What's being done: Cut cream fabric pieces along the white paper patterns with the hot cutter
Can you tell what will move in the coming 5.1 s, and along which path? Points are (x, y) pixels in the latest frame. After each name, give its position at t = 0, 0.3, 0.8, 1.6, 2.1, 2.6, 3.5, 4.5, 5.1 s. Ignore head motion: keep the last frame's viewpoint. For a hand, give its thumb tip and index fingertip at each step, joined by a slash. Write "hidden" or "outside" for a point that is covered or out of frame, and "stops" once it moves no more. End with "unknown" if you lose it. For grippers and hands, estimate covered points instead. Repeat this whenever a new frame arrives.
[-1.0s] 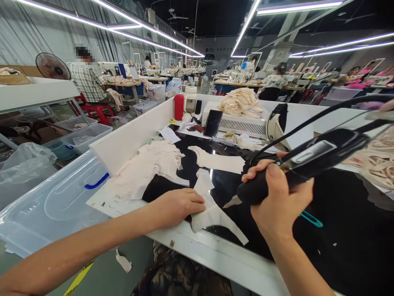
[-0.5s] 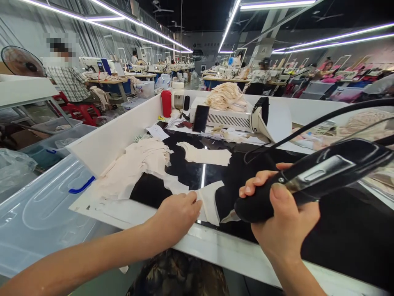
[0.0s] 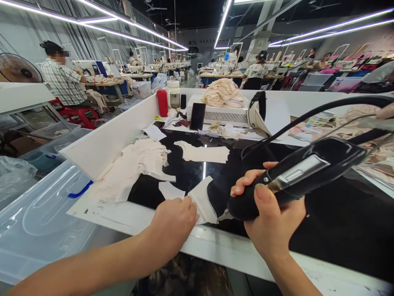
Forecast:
black handheld hot cutter: (297, 176) (295, 176) (295, 176) (291, 175) (284, 164) (284, 163) (282, 167) (281, 168) (279, 163)
curved cream fabric piece: (196, 200) (191, 202) (192, 200) (192, 199) (192, 199) (194, 200) (195, 210) (197, 213) (197, 215)
left hand: (190, 212)/(188, 218) (212, 230)/(211, 234) (210, 223)/(216, 220) (209, 227)/(214, 220) (208, 232)/(214, 222) (209, 235)/(215, 223) (213, 235)/(216, 220) (206, 226)/(212, 215) (207, 230)/(212, 220)
right hand: (252, 180)/(264, 168) (250, 179)/(264, 167) (251, 179)/(265, 168) (250, 178)/(264, 166) (247, 166)/(262, 157) (245, 166)/(262, 157) (244, 171)/(260, 161) (243, 171)/(260, 161) (242, 167)/(259, 157)

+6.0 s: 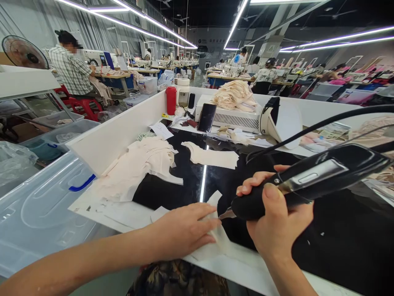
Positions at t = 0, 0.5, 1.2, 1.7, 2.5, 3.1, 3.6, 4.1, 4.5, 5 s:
black handheld hot cutter: (307, 181) (302, 179) (303, 178) (291, 171) (284, 163) (307, 155) (357, 153) stops
curved cream fabric piece: (202, 229) (196, 229) (195, 229) (195, 228) (194, 227) (194, 222) (246, 265) (234, 237) (211, 206) (213, 160)
left hand: (217, 241)/(221, 223) (206, 206)/(216, 211) (204, 221)/(214, 217) (205, 223)/(214, 217) (205, 223)/(216, 218) (209, 200)/(210, 202) (246, 224)/(247, 228) (199, 181)/(197, 187) (205, 173)/(198, 186) (197, 145)/(188, 154)
right hand: (261, 177)/(277, 169) (257, 178)/(274, 169) (259, 178)/(275, 169) (255, 170)/(273, 165) (252, 162)/(269, 157) (264, 166)/(288, 151) (238, 192)/(220, 197) (219, 189)/(221, 203) (203, 173)/(208, 188) (217, 159)/(219, 163)

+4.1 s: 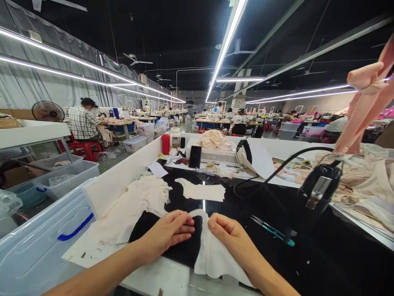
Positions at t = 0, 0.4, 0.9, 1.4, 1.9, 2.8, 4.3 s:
curved cream fabric piece: (212, 251) (198, 231) (202, 195) (203, 189) stops
curved cream fabric piece: hidden hidden hidden hidden hidden (136, 209) (173, 231)
left hand: (192, 215)/(192, 222) (197, 206)/(193, 222) (190, 181)/(183, 190) (191, 184)/(187, 186) (190, 185)/(190, 182) (138, 190)/(135, 189) (173, 213)/(174, 218)
right hand: (208, 220)/(214, 237) (195, 207)/(202, 223) (208, 193)/(212, 198) (218, 184)/(218, 182) (209, 189)/(207, 183) (196, 211)/(193, 208) (182, 215)/(176, 226)

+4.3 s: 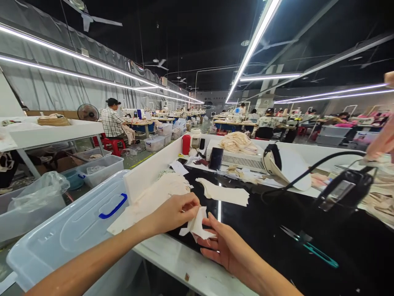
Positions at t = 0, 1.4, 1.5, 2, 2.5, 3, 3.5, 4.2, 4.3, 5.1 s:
black handheld hot cutter: (337, 200) (337, 200) (337, 200) (337, 200) (337, 200) (337, 200) (337, 200) (302, 189) (287, 187) (277, 183)
curved cream fabric piece: (197, 225) (204, 235) (206, 236) (212, 254) (206, 220) (212, 237) (227, 250) (225, 255) stops
left hand: (198, 208)/(198, 213) (218, 217)/(206, 229) (219, 218)/(205, 228) (222, 243)/(207, 247) (194, 228)/(184, 228) (228, 242)/(231, 244) (238, 255)/(243, 255) unknown
right hand: (207, 212)/(199, 222) (218, 243)/(214, 251) (219, 250)/(217, 256) (234, 226)/(224, 227) (230, 226)/(229, 227) (237, 268)/(230, 261) (346, 246)/(373, 231) (281, 195)/(300, 191) (273, 189)/(288, 189) (267, 188)/(278, 186)

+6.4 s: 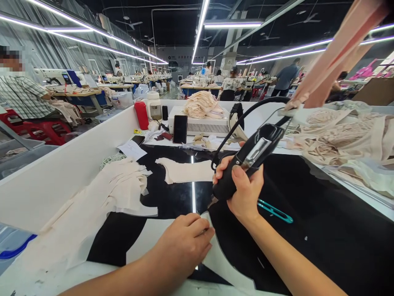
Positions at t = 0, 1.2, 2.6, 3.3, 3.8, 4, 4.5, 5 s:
black handheld hot cutter: (248, 162) (246, 161) (262, 167) (271, 167) (270, 168) (272, 167) (261, 171) (261, 171)
left hand: (211, 242)/(216, 234) (211, 239)/(214, 239) (203, 222)/(201, 216) (201, 223)/(202, 223) (200, 223)/(202, 220) (201, 224)/(203, 221) (203, 223)/(204, 221) (210, 237)/(208, 241)
right hand: (231, 164)/(239, 158) (229, 164)/(236, 152) (237, 170)/(240, 156) (242, 168)/(243, 156) (241, 169)/(243, 157) (241, 168)/(245, 157) (234, 172)/(238, 156) (234, 174)/(238, 158)

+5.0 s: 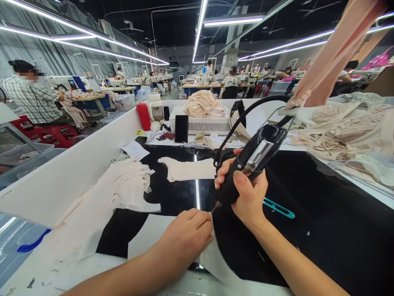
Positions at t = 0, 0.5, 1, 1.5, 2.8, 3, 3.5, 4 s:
black handheld hot cutter: (250, 164) (253, 163) (256, 161) (252, 163) (265, 159) (291, 169) (308, 187) (304, 187)
curved cream fabric piece: (188, 244) (187, 244) (188, 244) (188, 245) (183, 235) (174, 223) (169, 223) (168, 222)
left hand: (212, 233)/(210, 236) (208, 233)/(211, 236) (208, 232)/(211, 235) (210, 232)/(211, 234) (202, 222)/(206, 218) (198, 211)/(200, 210) (224, 263)/(224, 244) (223, 261)/(223, 246)
right hand: (232, 170)/(237, 154) (232, 170)/(237, 156) (237, 167)/(240, 153) (230, 169)/(237, 154) (240, 167)/(246, 158) (260, 175)/(266, 160) (273, 198)/(276, 174) (269, 197)/(272, 174)

